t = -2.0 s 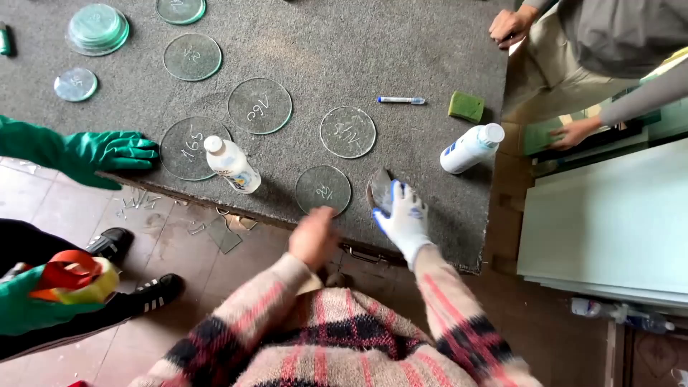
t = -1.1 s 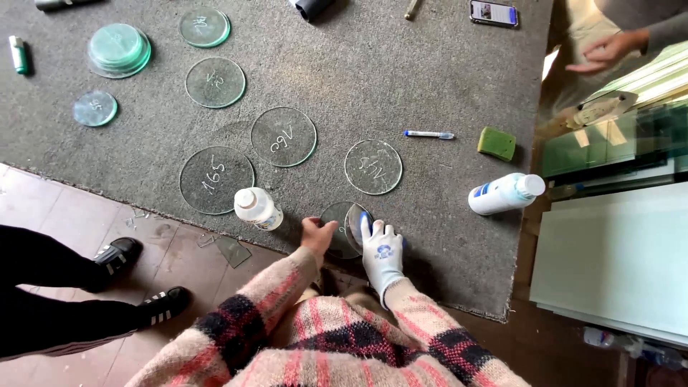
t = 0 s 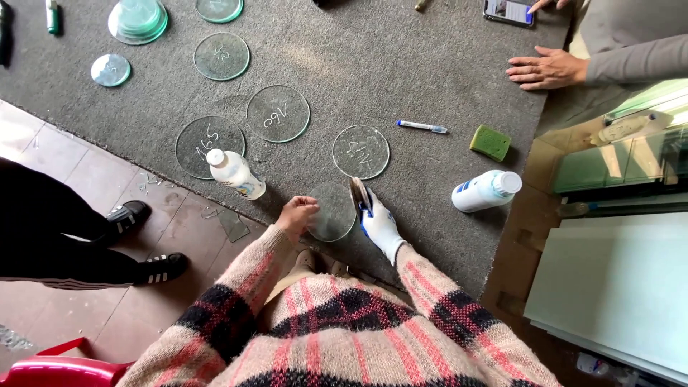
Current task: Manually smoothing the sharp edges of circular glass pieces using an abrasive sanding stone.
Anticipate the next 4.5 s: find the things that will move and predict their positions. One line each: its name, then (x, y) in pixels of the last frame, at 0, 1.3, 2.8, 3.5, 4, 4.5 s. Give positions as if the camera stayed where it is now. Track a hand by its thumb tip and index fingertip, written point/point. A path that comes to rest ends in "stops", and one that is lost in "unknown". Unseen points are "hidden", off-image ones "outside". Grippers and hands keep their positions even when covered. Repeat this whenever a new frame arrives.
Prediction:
clear round glass disc: (329, 212) (349, 217) (353, 221) (345, 262) (341, 284) hidden
dark half-round sanding stone: (359, 198) (345, 188) (363, 178) (422, 184) (364, 224) (306, 229)
left hand: (320, 206)/(317, 200) (341, 219)/(346, 200) (353, 215)/(356, 192) unknown
right hand: (362, 206)/(364, 187) (382, 212)/(353, 166) (409, 192)/(379, 145) (445, 221)/(447, 169) (407, 249)/(407, 208) (351, 242)/(341, 210)

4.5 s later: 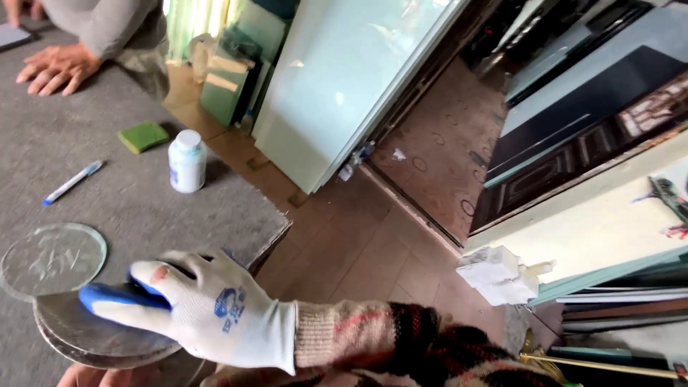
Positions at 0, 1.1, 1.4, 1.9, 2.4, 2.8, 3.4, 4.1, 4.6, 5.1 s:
clear round glass disc: hidden (132, 278) (141, 259) (139, 254) (141, 253) (145, 253) (138, 259) (143, 255) (138, 272) (139, 270)
dark half-round sanding stone: (99, 330) (85, 212) (83, 212) (74, 210) (78, 201) (88, 227) (111, 226) (124, 209) (116, 227) (114, 225)
left hand: (120, 366)/(112, 360) (114, 289)/(103, 264) (130, 268)/(121, 250) (128, 264)/(120, 250) (129, 262)/(110, 249) (132, 256)/(129, 244) (129, 269)/(110, 255) (118, 269)/(104, 255) (112, 289)/(96, 276) (103, 292)/(89, 277)
right hand: (149, 282)/(99, 277) (153, 204)/(69, 193) (143, 199)/(73, 196) (129, 191)/(51, 192) (133, 181)/(53, 178) (129, 204)/(56, 196) (141, 204)/(83, 187) (157, 197)/(99, 181) (138, 208)/(86, 202) (138, 206)/(77, 203)

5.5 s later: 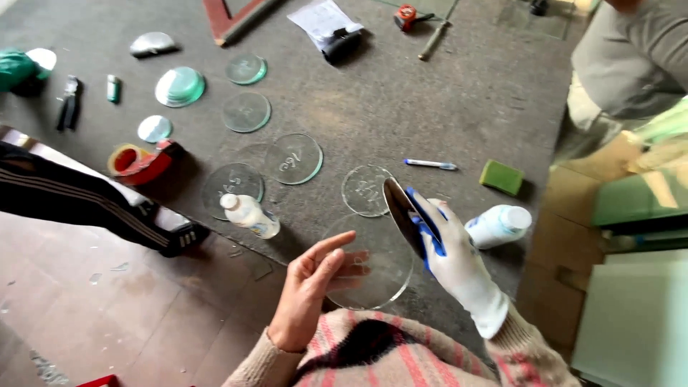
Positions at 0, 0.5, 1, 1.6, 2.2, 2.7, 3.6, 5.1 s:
clear round glass disc: (365, 261) (362, 262) (364, 262) (363, 263) (371, 270) (374, 274) (347, 272) (279, 245)
dark half-round sanding stone: (403, 218) (401, 221) (404, 228) (401, 243) (405, 223) (404, 227) (365, 221) (292, 228)
left hand: (341, 252)/(353, 234) (336, 251)/(349, 233) (333, 253)/(347, 237) (330, 251)/(345, 235) (340, 253)/(355, 237) (350, 257)/(367, 242) (346, 268)/(357, 250) (280, 246)/(286, 242)
right hand: (424, 232)/(410, 194) (421, 235)/(410, 195) (428, 239)/(412, 201) (425, 237)/(403, 213) (428, 225)/(405, 198) (433, 231)/(409, 197) (403, 243)/(361, 206) (332, 239)/(295, 200)

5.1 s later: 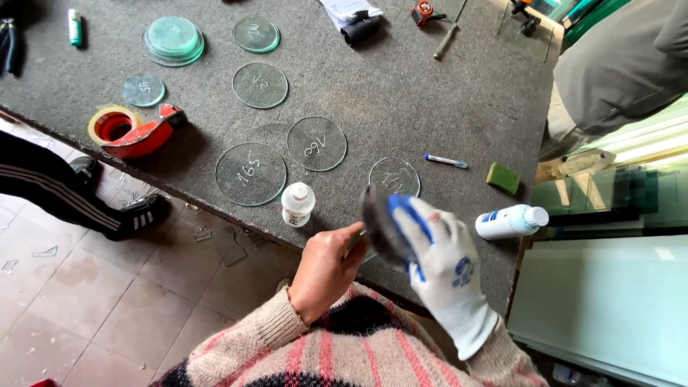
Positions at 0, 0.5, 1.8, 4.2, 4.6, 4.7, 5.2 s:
clear round glass disc: (365, 242) (375, 238) (371, 250) hidden (410, 251) (422, 263) (436, 238)
dark half-round sanding stone: (385, 226) (408, 203) (401, 220) hidden (428, 215) (445, 225) (464, 231)
right hand: (421, 237)/(400, 200) (430, 225)/(416, 192) (419, 231)/(414, 199) unknown

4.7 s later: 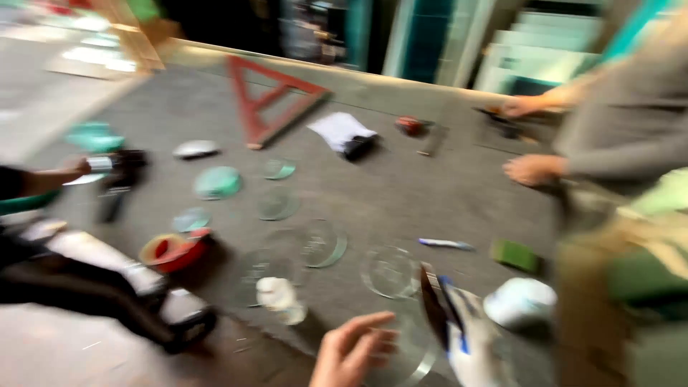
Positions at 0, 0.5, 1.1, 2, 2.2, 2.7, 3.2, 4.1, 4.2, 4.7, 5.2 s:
clear round glass disc: (398, 349) (414, 320) (369, 298) (331, 298) (325, 304) (325, 306) (328, 309) (324, 309) (328, 309) (330, 307) (334, 306)
dark half-round sanding stone: (434, 306) (453, 312) (389, 271) (348, 255) (331, 272) (333, 276) (344, 266) (320, 281) (336, 264) (345, 268) (350, 265)
left hand: (378, 328)/(390, 312) (393, 308)/(408, 297) (362, 283)/(375, 272) (321, 284)/(332, 270) (318, 289)/(329, 276) (317, 291)/(327, 277) (316, 295)/(328, 281) (318, 294)/(328, 283) (319, 294)/(330, 281) (321, 293)/(333, 278) (322, 292)/(334, 274)
right hand: (454, 319)/(446, 280) (468, 321)/(465, 289) (420, 277)/(399, 241) (374, 262)/(347, 230) (366, 276)/(333, 245) (366, 278)/(330, 248) (371, 275)/(341, 243) (358, 282)/(323, 250) (368, 275)/(335, 239) (376, 272)/(348, 240) (378, 271)/(350, 239)

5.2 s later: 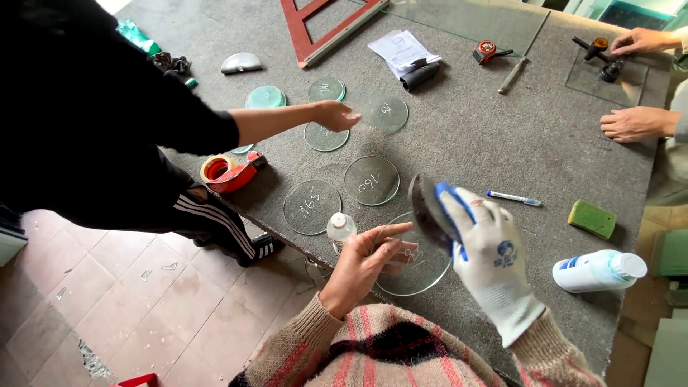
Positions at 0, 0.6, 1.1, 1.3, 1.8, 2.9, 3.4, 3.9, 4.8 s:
clear round glass disc: (411, 255) (413, 262) (407, 264) (395, 264) (366, 280) (426, 293) (433, 295) (428, 273) (445, 272)
dark half-round sanding stone: (431, 215) (440, 224) (432, 217) (416, 225) (380, 250) (460, 250) (455, 261) (444, 234) (458, 224)
left hand: (401, 239)/(412, 222) (406, 245)/(418, 232) (399, 249)/(412, 236) (388, 249)/(403, 236) (363, 264)/(377, 253) (418, 278)/(430, 260) (427, 277)/(436, 260) (418, 257)/(428, 241) (437, 255)/(444, 240)
right hand: (460, 225)/(438, 188) (470, 242)/(448, 199) (460, 238)/(441, 194) (449, 245)/(426, 199) (415, 267)/(394, 224) (491, 275)/(471, 227) (482, 277)/(464, 236) (474, 250)/(454, 208) (488, 240)/(466, 197)

